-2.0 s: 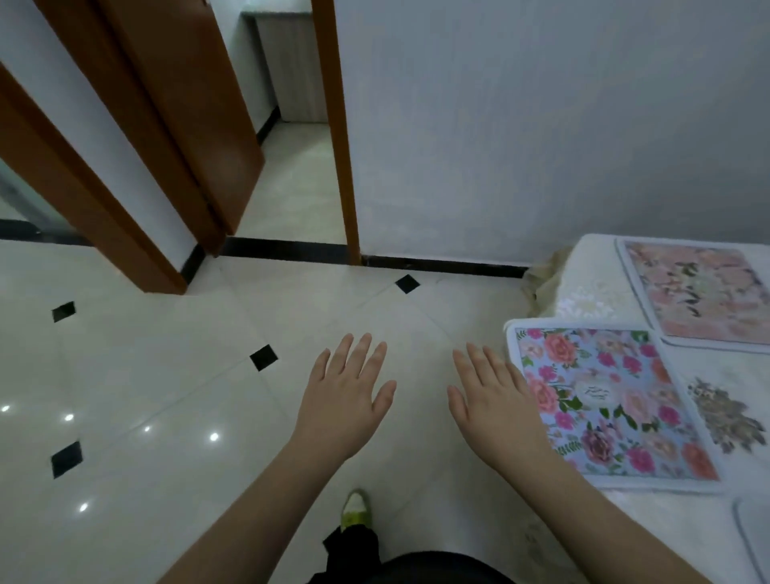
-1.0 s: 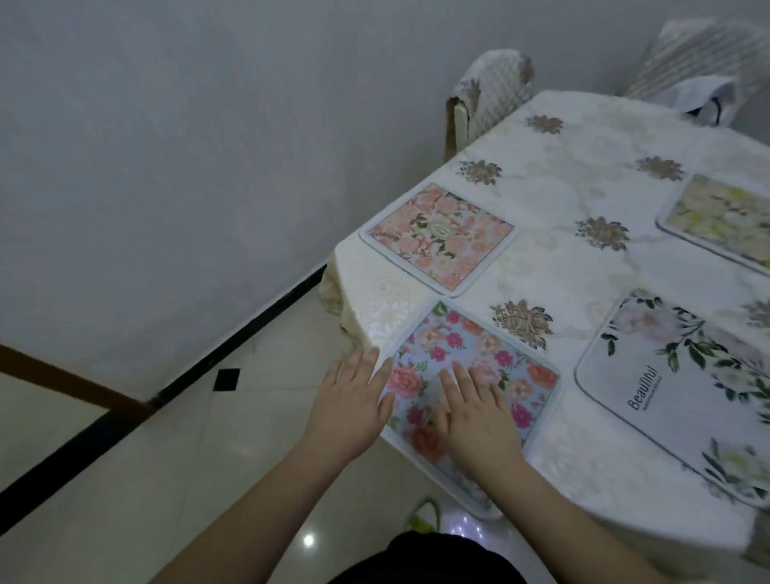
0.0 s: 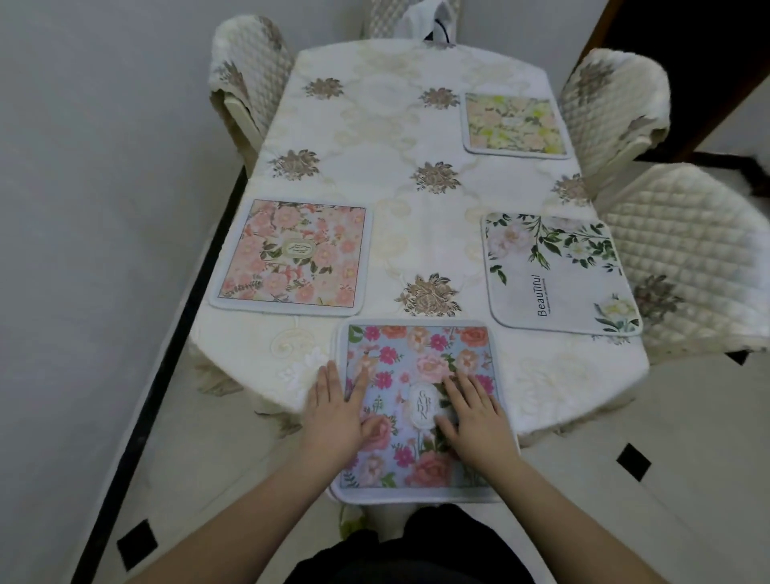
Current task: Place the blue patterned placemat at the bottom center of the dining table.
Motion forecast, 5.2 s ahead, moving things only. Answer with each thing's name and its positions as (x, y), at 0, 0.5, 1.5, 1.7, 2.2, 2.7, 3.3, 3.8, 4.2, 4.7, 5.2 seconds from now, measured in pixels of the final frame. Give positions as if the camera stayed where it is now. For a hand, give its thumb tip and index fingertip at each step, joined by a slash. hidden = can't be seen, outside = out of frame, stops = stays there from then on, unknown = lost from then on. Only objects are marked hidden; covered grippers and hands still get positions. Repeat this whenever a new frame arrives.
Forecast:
blue floral placemat: (419, 406) (424, 404) (433, 408) (436, 412) (392, 435) (197, 533) outside outside outside outside outside
left hand: (385, 405)/(362, 370) (384, 404)/(363, 363) (366, 400)/(343, 355) (366, 404)/(346, 363) (304, 447)/(274, 409) outside/(43, 553) outside outside outside outside outside
right hand: (437, 409)/(447, 371) (464, 416)/(479, 377) (498, 408)/(511, 370) (500, 407)/(510, 365) (457, 404)/(461, 359) (267, 463)/(267, 403) outside (58, 382)/(57, 335) (75, 318)/(83, 277) (28, 261)/(43, 222) (50, 198)/(66, 167)

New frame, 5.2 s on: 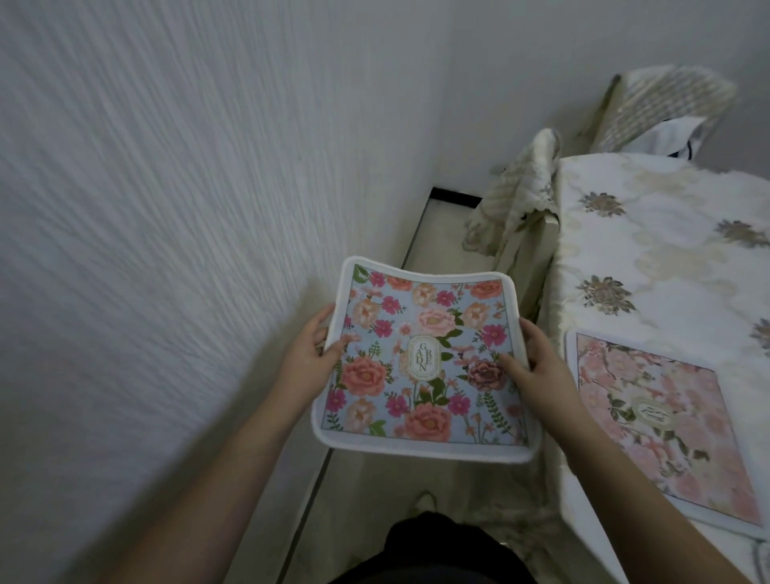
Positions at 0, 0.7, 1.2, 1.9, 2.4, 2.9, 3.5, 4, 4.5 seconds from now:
blue floral placemat: (423, 359) (482, 247) (505, 184) (581, 157) (637, 174) (644, 210) (618, 225) (615, 231) (615, 231)
left hand: (353, 337)/(337, 303) (430, 221)/(420, 201) (465, 154)/(458, 138) (552, 123)/(554, 107) (619, 138)/(622, 129) (651, 177)/(662, 173) (625, 196)/(640, 194) (615, 202)/(628, 201) (646, 220)/(667, 223)
right hand: (498, 352)/(512, 317) (542, 247)/(559, 227) (559, 185)/(582, 170) (632, 173)/(661, 165) (685, 194)/(716, 196) (670, 239)/(698, 252) (627, 253)/(636, 265) (623, 260)/(634, 269) (663, 232)/(681, 242)

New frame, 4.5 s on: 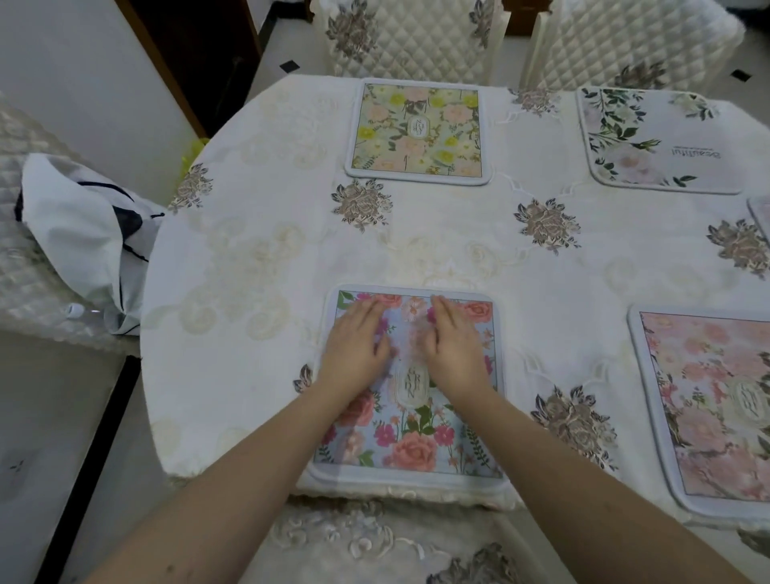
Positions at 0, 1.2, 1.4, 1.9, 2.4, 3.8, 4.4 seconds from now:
left hand: (383, 331)/(381, 299) (351, 339)/(343, 300) (335, 338)/(315, 305) (392, 377)/(386, 339) (365, 404)/(362, 360) (315, 460)/(328, 415) (518, 528)/(487, 427)
right hand: (432, 321)/(438, 296) (473, 329)/(487, 301) (485, 341)/(500, 311) (403, 379)/(413, 348) (451, 386)/(462, 350) (476, 462)/(473, 417) (583, 505)/(579, 463)

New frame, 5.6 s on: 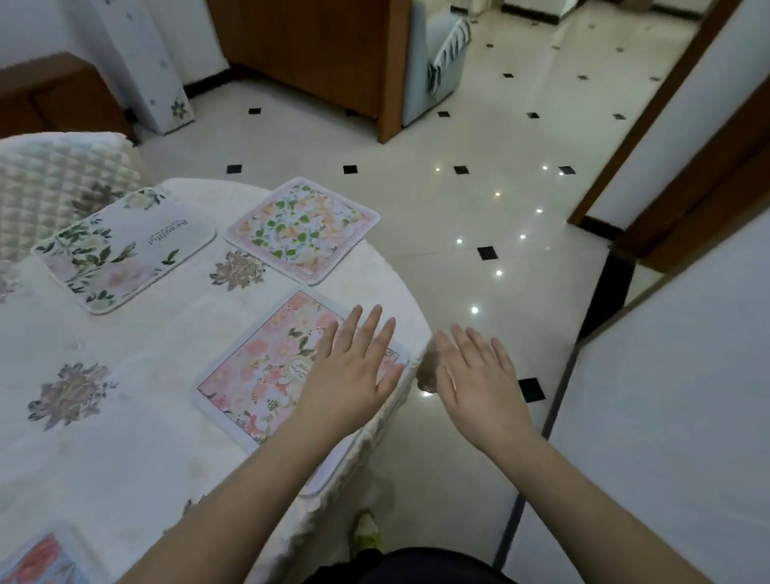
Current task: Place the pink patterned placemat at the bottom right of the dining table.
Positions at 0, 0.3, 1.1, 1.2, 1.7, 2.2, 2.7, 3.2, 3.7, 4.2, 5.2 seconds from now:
left hand: (400, 359)/(387, 323) (426, 332)/(419, 299) (539, 249)/(526, 232) (539, 241)/(525, 226) (519, 173)/(503, 164) (487, 134)/(475, 130) (454, 107)/(437, 111) (383, 123)/(367, 128) (313, 140)/(296, 147) (291, 184)/(276, 202) (338, 239)/(335, 257)
right hand: (443, 367)/(442, 336) (484, 346)/(485, 312) (575, 260)/(577, 249) (577, 248)/(577, 237) (547, 182)/(546, 172) (517, 135)/(515, 132) (478, 98)/(466, 100) (406, 93)/(391, 96) (320, 112)/(304, 115) (271, 140)/(246, 157) (281, 210)/(247, 213)

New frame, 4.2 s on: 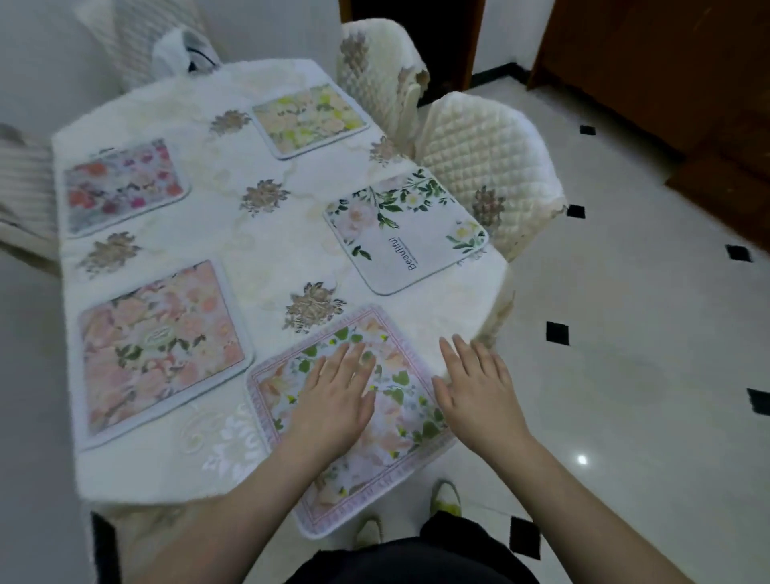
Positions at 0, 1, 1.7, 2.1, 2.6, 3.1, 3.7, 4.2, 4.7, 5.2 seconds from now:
pink-bordered placemat with green leaves: (355, 412) (349, 406) (349, 409) (344, 411) (412, 358) (692, 290) outside outside outside outside
left hand: (370, 392)/(365, 366) (297, 445)/(275, 429) (273, 430)/(246, 419) (263, 428)/(241, 401) (307, 342)/(298, 300) (566, 237)/(568, 196) (759, 116)/(769, 73) outside outside outside
right hand: (438, 376)/(444, 338) (385, 382)/(392, 335) (405, 366)/(397, 352) (409, 376)/(404, 347) (512, 343)/(526, 298) outside outside outside outside outside

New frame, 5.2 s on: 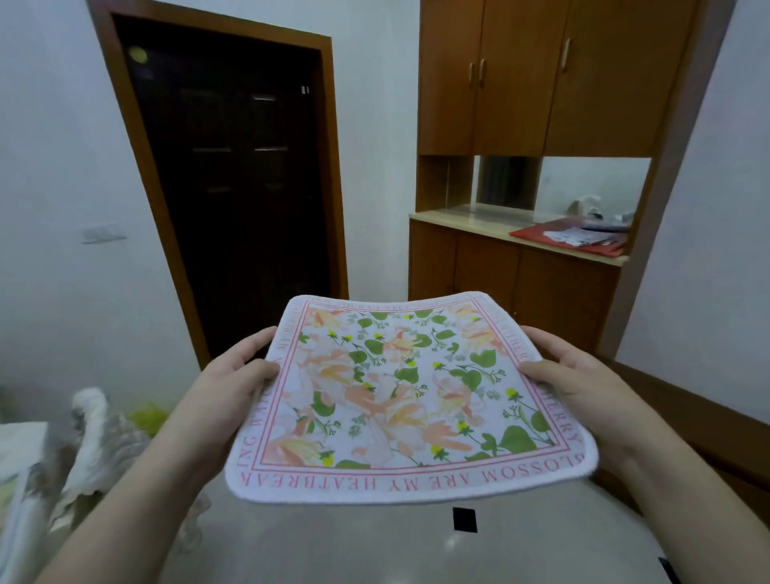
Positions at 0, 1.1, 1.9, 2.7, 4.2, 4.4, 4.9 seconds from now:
pink-bordered placemat with green leaves: (399, 388) (326, 251) (229, 251) (186, 250) outside outside outside
left hand: (279, 365)/(292, 329) (266, 245)/(273, 229) (179, 255)/(176, 240) (142, 253)/(133, 244) outside outside outside
right hand: (514, 365)/(506, 329) (377, 237)/(373, 225) (268, 234)/(264, 225) (216, 236)/(212, 228) (32, 267)/(18, 260) (10, 272)/outside outside

